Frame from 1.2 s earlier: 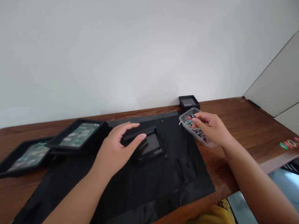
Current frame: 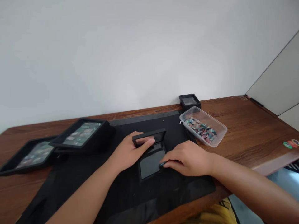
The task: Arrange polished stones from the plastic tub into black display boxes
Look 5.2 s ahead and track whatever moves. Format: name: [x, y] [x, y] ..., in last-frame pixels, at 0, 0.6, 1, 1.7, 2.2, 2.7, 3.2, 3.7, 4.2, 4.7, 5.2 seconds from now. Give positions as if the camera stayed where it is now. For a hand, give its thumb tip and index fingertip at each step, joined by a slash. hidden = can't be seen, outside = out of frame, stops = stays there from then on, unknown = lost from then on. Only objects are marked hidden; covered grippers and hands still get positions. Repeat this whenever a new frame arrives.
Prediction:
black hinged display box: [151, 154] [150, 149] [153, 144] stops
dark teal polished stone: [162, 165] [165, 152] [172, 137] [166, 153] [160, 157] [159, 157] [154, 155] stops
left hand: [154, 138]/[152, 144] [151, 138]/[137, 116] [162, 153]/[156, 135] [164, 153]/[164, 151] [164, 159]/[162, 151] [161, 159]/[159, 155] [154, 156]/[155, 153] [154, 157]/[155, 152] stops
right hand: [163, 166]/[160, 166] [162, 156]/[156, 156] [169, 144]/[163, 147] [163, 161]/[166, 168] [181, 147]/[168, 141] [195, 120]/[189, 118] [194, 130]/[189, 116] [195, 130]/[189, 122] [196, 128]/[189, 130] [200, 128]/[192, 127] [200, 125]/[192, 121]

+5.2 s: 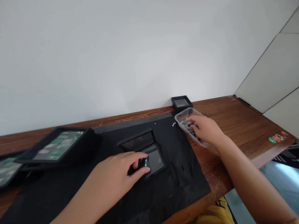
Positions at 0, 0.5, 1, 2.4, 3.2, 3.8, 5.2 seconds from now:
dark teal polished stone: hidden [188, 117] [187, 118] [195, 119] [163, 167] [159, 168] [153, 160]
left hand: [144, 165]/[147, 159] [144, 165]/[147, 158] [145, 166]/[147, 158] [145, 165]/[148, 158] [166, 167]/[164, 153] [163, 167]/[159, 160] [152, 164]/[152, 157]
right hand: [193, 126]/[186, 122] [191, 119]/[186, 115] [188, 119]/[186, 116] [196, 116]/[195, 115] [160, 169]/[163, 162] [159, 164]/[159, 155] [191, 126]/[189, 120]

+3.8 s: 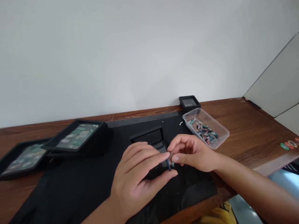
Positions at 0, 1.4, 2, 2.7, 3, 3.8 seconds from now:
clear plastic tub: [206, 129] [206, 129] [206, 129] [205, 128] [204, 127] [214, 126]
dark teal polished stone: hidden [153, 159] [153, 159] [150, 159] [148, 156] [149, 154]
dark teal polished stone: [169, 164] [160, 157] [156, 156] [155, 157] [155, 157] [154, 154]
left hand: [173, 163]/[170, 156] [158, 160]/[159, 154] [154, 160]/[155, 154] [148, 161]/[149, 156] [147, 158]/[147, 153] [152, 156]/[152, 154]
right hand: [170, 160]/[168, 152] [198, 127]/[196, 120] [197, 124]/[197, 118] [207, 116]/[212, 118] [206, 126]/[208, 125] [212, 130]/[205, 130]

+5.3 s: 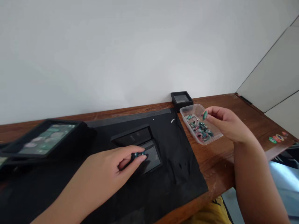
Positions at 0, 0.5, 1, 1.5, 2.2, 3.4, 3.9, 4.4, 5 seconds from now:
green polished stone: [205, 115] [200, 129] [195, 136] [190, 140] [198, 125] hidden hidden hidden hidden
pink polished stone: hidden [192, 133] [188, 139] [184, 141] [178, 143] hidden hidden hidden hidden
left hand: [144, 156]/[144, 155] [161, 150]/[164, 140] [185, 143]/[188, 130] [184, 143]/[186, 141] [177, 141]/[177, 146] [168, 155]/[161, 156] [167, 155]/[161, 159] [172, 170]/[160, 168] [168, 166]/[159, 170]
right hand: [202, 118]/[204, 119] [198, 133]/[193, 135] [191, 141]/[190, 144] [185, 145]/[187, 147] [192, 126]/[192, 129] [161, 158]/[162, 144] [165, 154]/[160, 154] [165, 158]/[159, 155] [165, 160]/[159, 155]

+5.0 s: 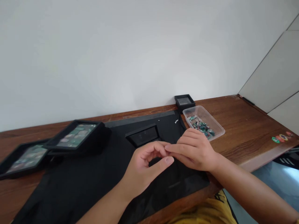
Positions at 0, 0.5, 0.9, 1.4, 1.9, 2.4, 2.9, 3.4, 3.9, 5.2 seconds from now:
pink polished stone: hidden [168, 151] [168, 151] [169, 153] [169, 154] [169, 154] [170, 155] [169, 155] hidden [156, 150]
left hand: [172, 157]/[165, 161] [173, 155]/[166, 148] [173, 156]/[167, 145] [173, 157]/[169, 144] [173, 158]/[170, 146] [172, 158]/[170, 146] [173, 160]/[172, 148] [174, 159]/[171, 148] [173, 157]/[173, 147] [153, 153]/[159, 140]
right hand: [169, 152]/[165, 148] [171, 151]/[166, 147] [172, 150]/[167, 149] [173, 152]/[168, 150] [173, 152]/[168, 150] [173, 151]/[168, 151] [171, 153]/[168, 151] [171, 154]/[168, 152] [173, 151]/[168, 153] [198, 120]/[197, 116]

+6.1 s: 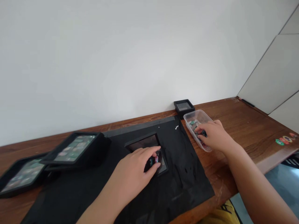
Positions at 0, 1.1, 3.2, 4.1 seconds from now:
right hand: [200, 135]/[195, 134] [207, 128]/[201, 129] [200, 129]/[202, 132] [185, 155]/[193, 154]

